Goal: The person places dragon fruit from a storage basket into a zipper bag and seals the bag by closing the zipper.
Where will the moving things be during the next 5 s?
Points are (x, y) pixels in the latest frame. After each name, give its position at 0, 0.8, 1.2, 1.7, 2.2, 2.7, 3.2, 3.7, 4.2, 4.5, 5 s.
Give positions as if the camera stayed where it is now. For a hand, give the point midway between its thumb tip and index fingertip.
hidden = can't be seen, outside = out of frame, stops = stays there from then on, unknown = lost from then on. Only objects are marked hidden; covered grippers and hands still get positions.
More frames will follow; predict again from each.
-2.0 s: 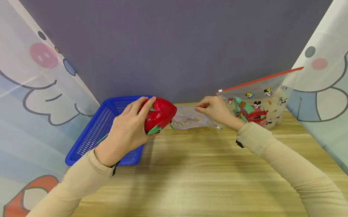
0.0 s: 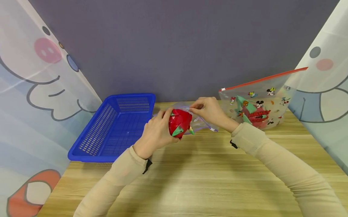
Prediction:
red dragon fruit toy: (179, 122) (184, 121) (189, 125) (189, 125) (184, 126) (182, 123) (183, 123) (185, 123) (186, 124) (185, 125) (183, 128)
clear bag with purple zipper: (195, 120) (196, 122) (197, 120) (195, 121) (195, 121) (192, 121) (192, 122) (193, 122) (193, 122) (192, 122) (187, 124)
left hand: (177, 124) (182, 123) (186, 127) (187, 127) (182, 125) (181, 124) (183, 123) (185, 123) (186, 122) (182, 124) (163, 125)
right hand: (190, 110) (191, 108) (192, 105) (193, 104) (192, 105) (191, 107) (192, 107) (195, 105) (194, 105) (194, 104) (196, 101)

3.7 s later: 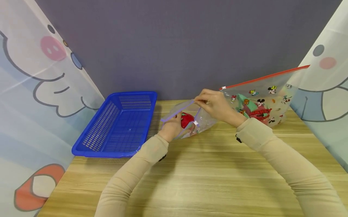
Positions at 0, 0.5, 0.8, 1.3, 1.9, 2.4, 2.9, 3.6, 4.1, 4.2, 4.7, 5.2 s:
red dragon fruit toy: (186, 121) (187, 122) (186, 123) (183, 125) (186, 127) (186, 124) (184, 117) (183, 113) (184, 113) (183, 112) (183, 110) hidden
clear bag with purple zipper: (192, 119) (193, 119) (192, 119) (187, 121) (186, 121) (187, 120) (186, 115) (185, 110) (184, 108) (183, 107) (182, 103) hidden
left hand: (186, 120) (186, 120) (182, 122) (163, 122) (177, 135) (172, 126) (166, 113) (160, 104) (157, 101) (156, 101) (150, 92) unknown
right hand: (195, 103) (194, 103) (194, 102) (196, 99) (197, 99) (199, 100) (201, 99) (215, 107) (212, 106) (211, 105) (213, 96) unknown

